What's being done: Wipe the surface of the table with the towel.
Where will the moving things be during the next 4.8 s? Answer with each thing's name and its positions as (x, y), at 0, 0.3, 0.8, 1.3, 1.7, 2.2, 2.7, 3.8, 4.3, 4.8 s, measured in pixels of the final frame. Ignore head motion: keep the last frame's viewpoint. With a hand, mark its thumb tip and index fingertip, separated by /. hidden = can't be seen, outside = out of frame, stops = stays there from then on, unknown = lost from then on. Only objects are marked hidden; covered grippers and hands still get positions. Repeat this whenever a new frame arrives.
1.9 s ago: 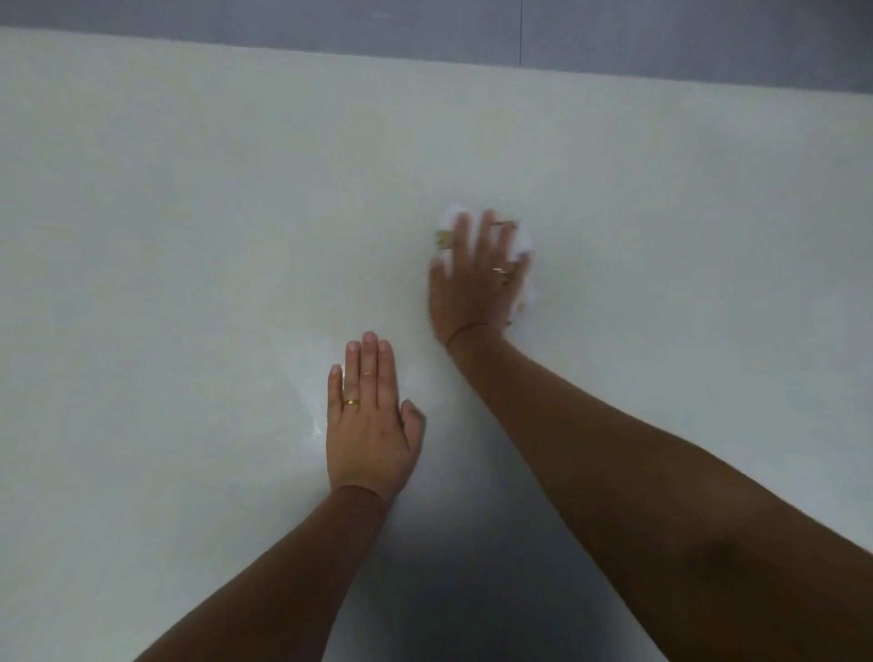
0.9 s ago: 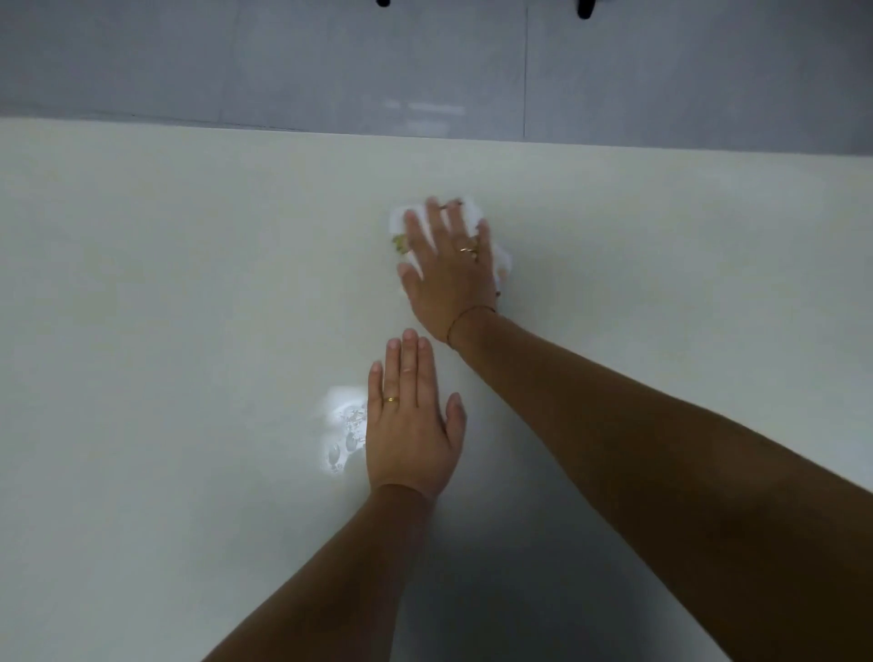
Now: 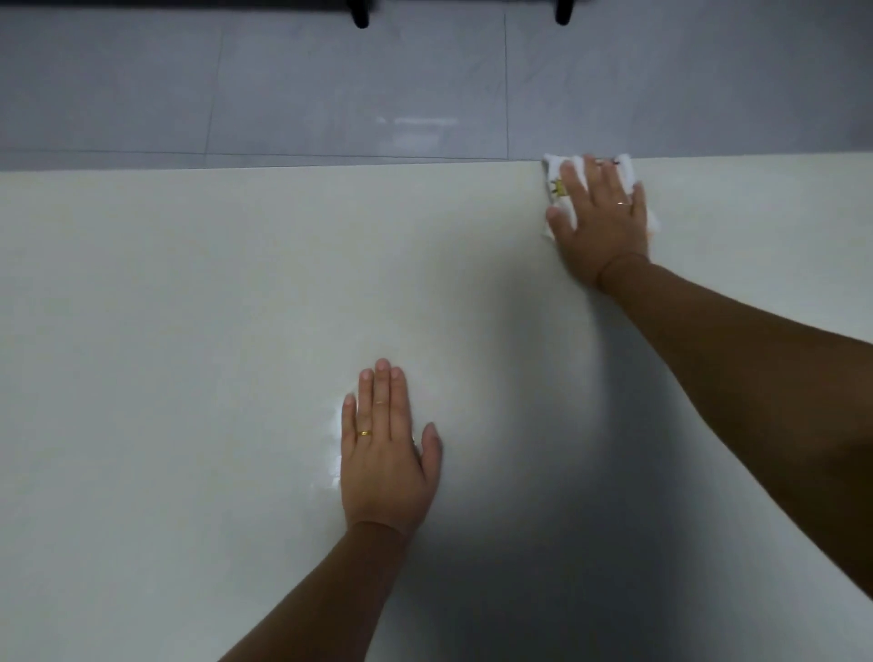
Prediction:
white patterned towel: (596, 202) (542, 232) (574, 302) (633, 348) (683, 384) (668, 457) (664, 534) outside outside outside
left hand: (423, 422)/(391, 370) (422, 423)/(389, 370) (488, 477)/(458, 423) (482, 481)/(455, 423) (485, 480)/(456, 422) (491, 578)/(463, 515) (489, 604)/(462, 535) outside outside outside
right hand: (557, 209)/(571, 164) (502, 236)/(517, 192) (528, 298)/(559, 255) (584, 344)/(620, 302) (640, 387)/(658, 342) (619, 463)/(633, 413) (617, 547)/(624, 486) outside/(658, 607) outside outside

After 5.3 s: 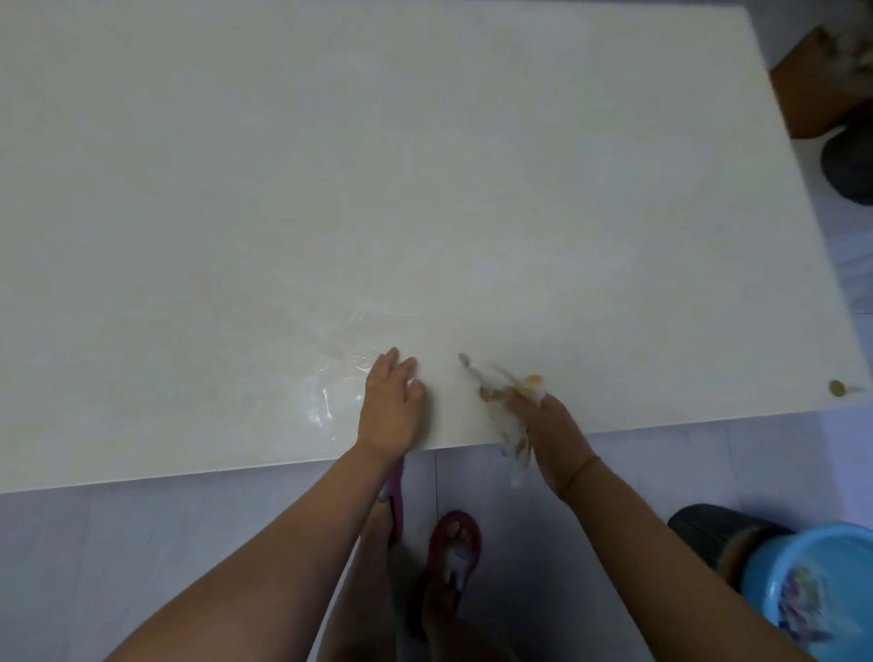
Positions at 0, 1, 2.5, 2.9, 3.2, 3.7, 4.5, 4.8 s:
white patterned towel: (507, 407) (546, 384) (595, 286) (549, 264) (538, 243) (524, 210) (561, 127) (507, 136)
left hand: (414, 377)/(411, 357) (471, 338)/(454, 295) (461, 345)/(444, 303) (461, 342)/(443, 305) (472, 225)/(448, 194) (469, 213)/(443, 181) (466, 215)/(442, 182) (466, 214)/(442, 189)
right hand: (502, 390)/(488, 377) (517, 375)/(543, 341) (565, 280)/(590, 254) (522, 272)/(523, 239) (504, 247)/(516, 215) (496, 217)/(495, 185) (538, 130)/(546, 101) (486, 146)/(476, 121)

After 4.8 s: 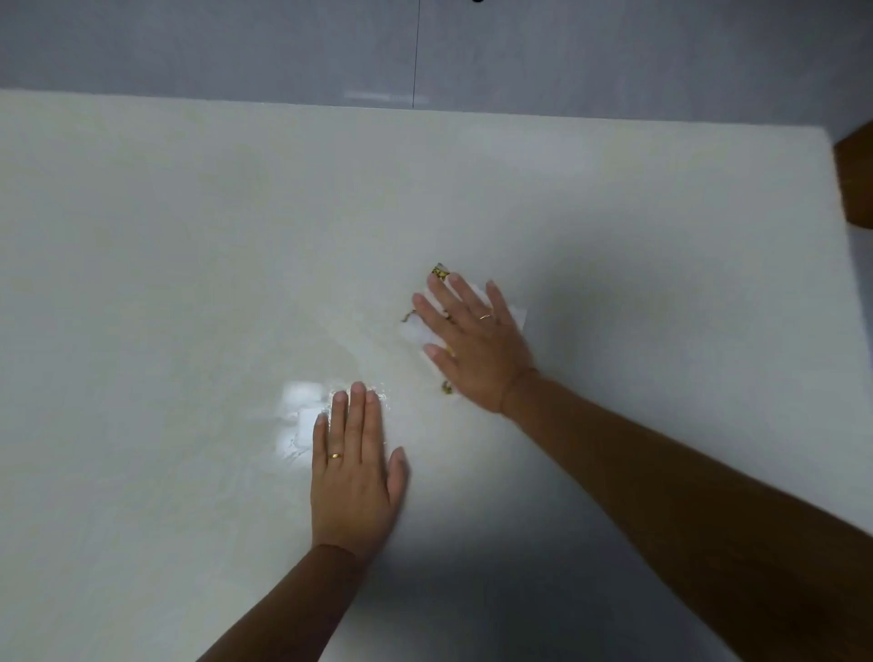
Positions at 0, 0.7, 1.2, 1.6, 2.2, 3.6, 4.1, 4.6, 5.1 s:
white patterned towel: (464, 326) (537, 220) (525, 175) (555, 154) (650, 186) (588, 377) (597, 446) (607, 496) (623, 559)
left hand: (391, 447)/(367, 396) (447, 308)/(420, 262) (444, 309)/(419, 266) (442, 313)/(417, 267) (441, 312)/(418, 265) (524, 455)/(488, 410) (514, 459)/(489, 408) (516, 458)/(491, 406) (530, 525)/(506, 466)
right hand: (431, 343)/(424, 296) (507, 210)/(533, 173) (492, 158)/(521, 124) (523, 153)/(536, 113) (624, 177)/(645, 143) (561, 399)/(554, 352) (574, 465)/(567, 414) (580, 513)/(576, 459) (595, 573)/(592, 518)

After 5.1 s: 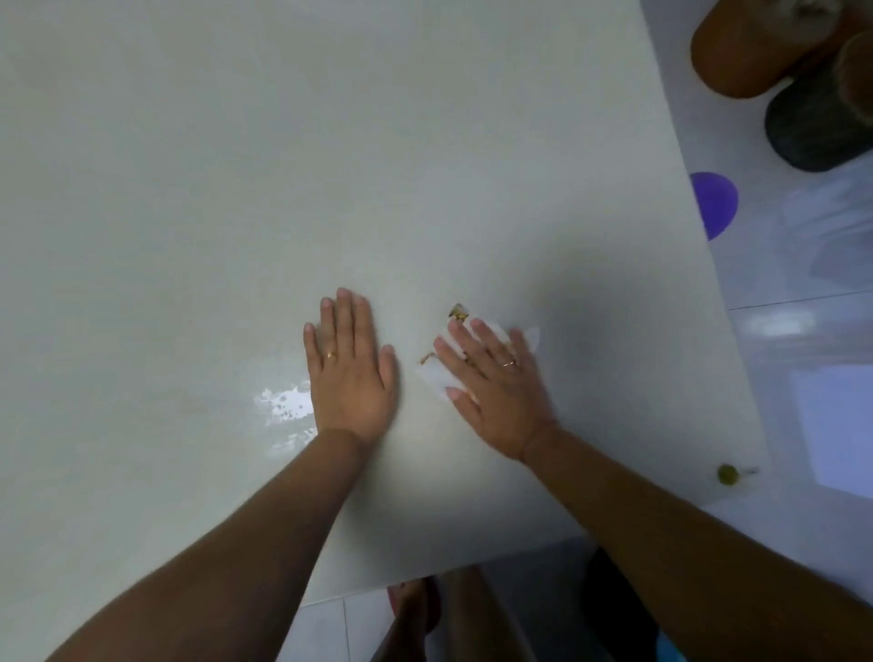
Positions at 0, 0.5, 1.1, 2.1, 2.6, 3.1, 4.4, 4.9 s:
white patterned towel: (477, 364) (488, 428) (599, 448) (629, 392) (612, 308) (600, 253) (499, 121) (492, 62)
left hand: (381, 343)/(353, 297) (421, 464)/(398, 413) (421, 464)/(397, 409) (506, 391)/(472, 349) (505, 394)/(471, 352) (508, 390)/(473, 351) (478, 205)/(450, 166) (508, 148)/(484, 122)
right hand: (455, 382)/(447, 335) (467, 447)/(458, 399) (566, 465)/(570, 414) (603, 415)/(594, 367) (583, 329)/(579, 285) (568, 272)/(569, 229) (478, 148)/(464, 112) (465, 86)/(458, 45)

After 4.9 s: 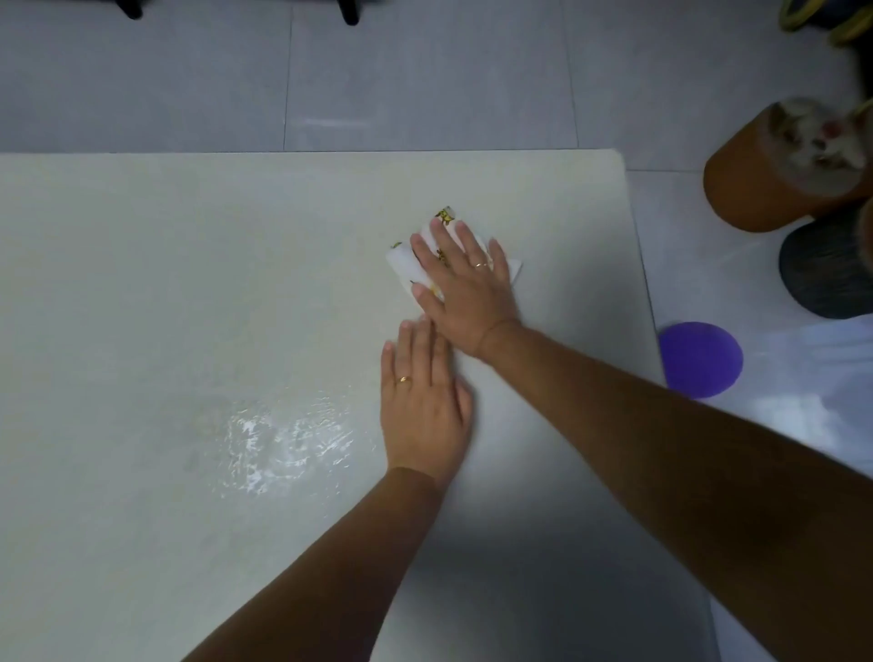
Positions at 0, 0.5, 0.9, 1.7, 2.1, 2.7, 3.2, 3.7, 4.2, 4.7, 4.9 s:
white patterned towel: (453, 261) (477, 202) (574, 194) (633, 296) (633, 347) (617, 442) (626, 520) (630, 600) outside outside outside
left hand: (455, 378)/(435, 333) (494, 361)/(463, 313) (491, 366)/(462, 314) (495, 365)/(463, 311) (514, 473)/(481, 416) (524, 545)/(491, 481) (522, 542)/(493, 479) outside/(502, 603) outside/(503, 654) stops
right hand: (419, 285)/(416, 238) (442, 216)/(443, 173) (534, 191)/(555, 156) (608, 298)/(636, 261) (607, 361)/(626, 317) (574, 460)/(592, 405) (587, 542)/(601, 482) (595, 616)/(613, 557) outside outside outside

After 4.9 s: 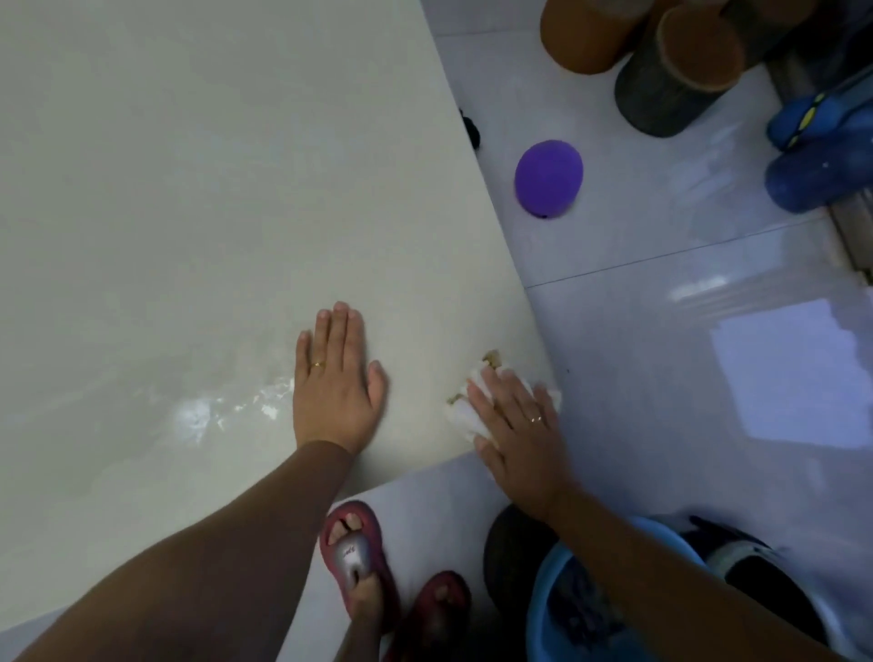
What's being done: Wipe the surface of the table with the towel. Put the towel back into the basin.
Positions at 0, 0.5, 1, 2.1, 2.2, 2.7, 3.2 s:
white patterned towel: (502, 407) (530, 396) (651, 546) outside outside outside outside
left hand: (371, 363)/(350, 315) (445, 407)/(437, 379) (650, 503)/(640, 514) outside outside outside/(589, 642) outside/(581, 653)
right hand: (482, 430)/(475, 381) (537, 386)/(556, 375) (685, 507)/(655, 492) outside outside outside outside

